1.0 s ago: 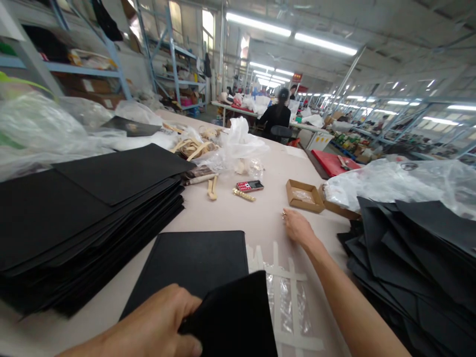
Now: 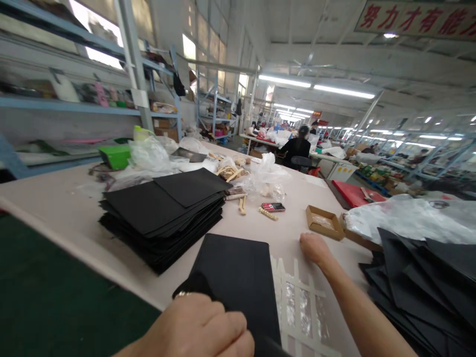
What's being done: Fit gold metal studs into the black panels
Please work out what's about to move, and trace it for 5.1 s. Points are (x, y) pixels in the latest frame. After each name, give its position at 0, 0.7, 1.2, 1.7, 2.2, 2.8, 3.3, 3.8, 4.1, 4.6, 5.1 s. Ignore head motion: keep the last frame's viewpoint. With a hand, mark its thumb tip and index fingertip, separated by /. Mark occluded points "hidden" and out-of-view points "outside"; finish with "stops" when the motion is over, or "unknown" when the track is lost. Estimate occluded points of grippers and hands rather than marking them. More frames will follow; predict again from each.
black leather panel: hidden outside hidden hidden outside outside (351, 340) hidden hidden hidden hidden
black leather panel: (234, 283) (234, 283) (234, 283) (234, 283) (234, 283) (234, 283) (234, 283) (234, 283) (234, 283) (234, 283) (229, 303)
right hand: (299, 242)/(301, 236) (289, 296)/(286, 290) unknown

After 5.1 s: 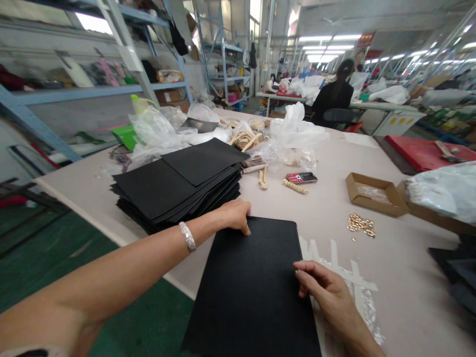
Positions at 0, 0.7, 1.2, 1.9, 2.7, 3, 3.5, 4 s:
black leather panel: (253, 288) outside outside (285, 343) outside outside outside outside
gold metal stud: (296, 272) (278, 297) (269, 316) (273, 314) hidden hidden hidden hidden
left hand: (250, 236)/(250, 216) (272, 291)/(260, 273) (256, 318)/(253, 292) (272, 323)/(270, 307) unknown
right hand: (298, 271)/(294, 266) (283, 296)/(276, 288) (272, 317)/(271, 318) (279, 320)/(276, 320) (356, 235)/(358, 237) (349, 252)/(348, 254) outside outside

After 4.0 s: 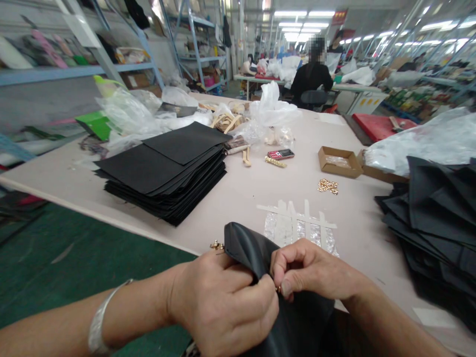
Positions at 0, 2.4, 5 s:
left hand: (261, 311)/(274, 300) (287, 210)/(288, 177) (207, 151)/(203, 146)

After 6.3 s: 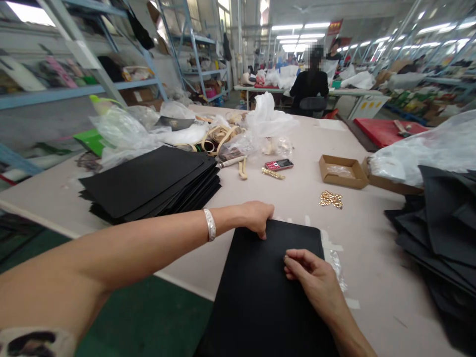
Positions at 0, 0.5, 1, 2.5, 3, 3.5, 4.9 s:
black leather panel: (268, 296) (262, 301) (257, 296) (286, 271) (304, 291) (348, 339) (252, 352)
gold metal stud: (286, 257) (274, 259) (273, 262) hidden hidden hidden hidden
left hand: (266, 240)/(270, 219) (263, 261)/(267, 251) (263, 262)/(263, 257) (272, 270)/(273, 270) unknown
right hand: (287, 257)/(286, 255) (276, 258)/(276, 259) (275, 261)/(274, 264) (321, 226)/(315, 226) (316, 206)/(317, 200) (310, 242)/(306, 237) (285, 313)/(273, 313)

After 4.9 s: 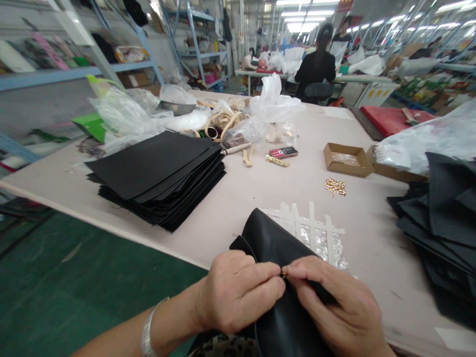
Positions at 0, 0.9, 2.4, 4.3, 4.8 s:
black leather panel: (283, 293) (285, 281) hidden hidden hidden
left hand: (273, 291)/(281, 285) (277, 284)/(283, 276) (292, 229)/(289, 196) unknown
right hand: (297, 279)/(286, 278) (310, 285)/(293, 280) (343, 227)/(337, 219) (293, 163)/(287, 152) (294, 163)/(287, 152)

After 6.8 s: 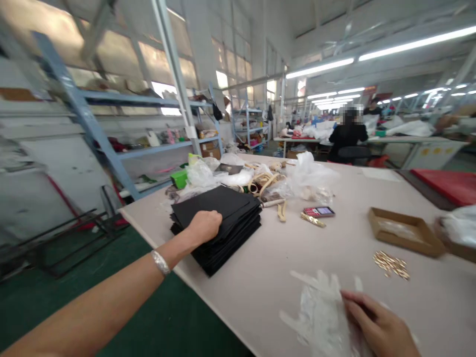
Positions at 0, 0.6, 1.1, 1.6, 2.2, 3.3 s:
black leather panel: (212, 207) (314, 332) (303, 333) outside outside outside
gold metal stud: hidden hidden (385, 311) (329, 315) (318, 316) hidden
left hand: (223, 225)/(221, 219) (318, 310)/(323, 296) (307, 276)/(310, 252) (304, 295)/(306, 267) (307, 311)/(308, 300) (329, 326)/(330, 322)
right hand: (347, 304)/(342, 297) (362, 308)/(355, 307) (390, 314)/(386, 312) (332, 316)/(327, 315) (324, 315)/(319, 317) (329, 323)/(330, 320)

